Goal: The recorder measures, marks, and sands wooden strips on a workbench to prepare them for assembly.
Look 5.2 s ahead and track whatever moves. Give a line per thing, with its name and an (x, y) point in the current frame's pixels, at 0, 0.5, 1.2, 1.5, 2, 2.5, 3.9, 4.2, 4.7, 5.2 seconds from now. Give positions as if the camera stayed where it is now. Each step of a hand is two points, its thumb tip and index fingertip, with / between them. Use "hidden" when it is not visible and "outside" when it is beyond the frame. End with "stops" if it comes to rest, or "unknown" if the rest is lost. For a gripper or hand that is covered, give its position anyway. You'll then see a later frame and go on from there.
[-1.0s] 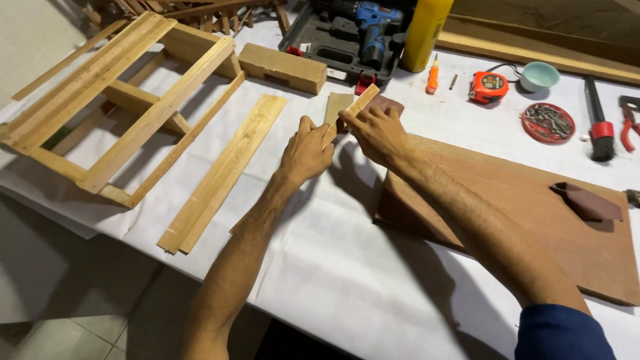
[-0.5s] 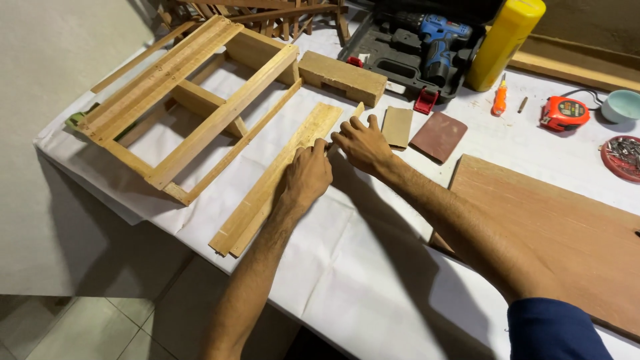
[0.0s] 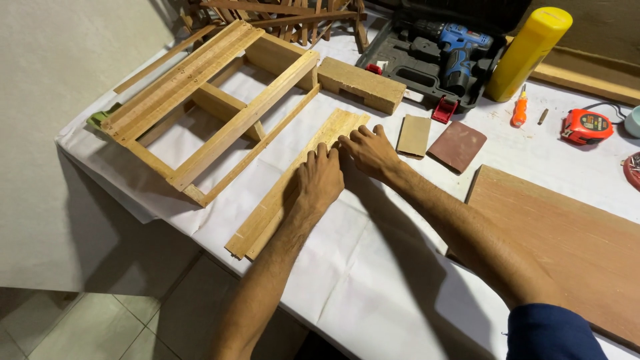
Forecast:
curled dark brown sandpaper: outside outside outside outside (536, 165) (478, 124) (435, 138) (424, 144) (448, 141) (448, 141)
assembled wooden rack frame: (213, 110) (213, 110) (213, 110) (213, 110) (213, 110) (213, 110) (213, 110) (213, 110) (213, 110) (195, 99)
left hand: (334, 170)/(330, 157) (391, 175)/(391, 165) (638, 257)/outside (637, 242)/outside (515, 160)/(519, 142) (476, 138)/(479, 123) (423, 132)/(417, 116) (362, 126)/(356, 115) (244, 92)/(234, 87) (207, 119)/(174, 83)
right hand: (357, 151)/(342, 135) (417, 153)/(407, 144) outside outside (550, 158)/(549, 155) (490, 115)/(496, 109) (444, 132)/(463, 129) (411, 119)/(423, 114) (287, 96)/(295, 86) (219, 88)/(238, 87)

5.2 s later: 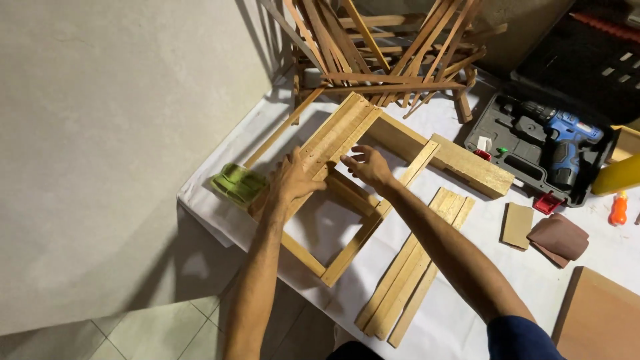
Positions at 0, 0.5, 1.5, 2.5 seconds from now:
assembled wooden rack frame: (340, 188) (345, 189) (344, 174) (563, 219)
left hand: (325, 186)/(292, 143) (324, 188)/(297, 148) (327, 179)/(299, 123) (561, 236)/(618, 163)
right hand: (342, 159)/(353, 152) (337, 153)/(335, 158) (346, 182)/(349, 180) (552, 243)/(550, 238)

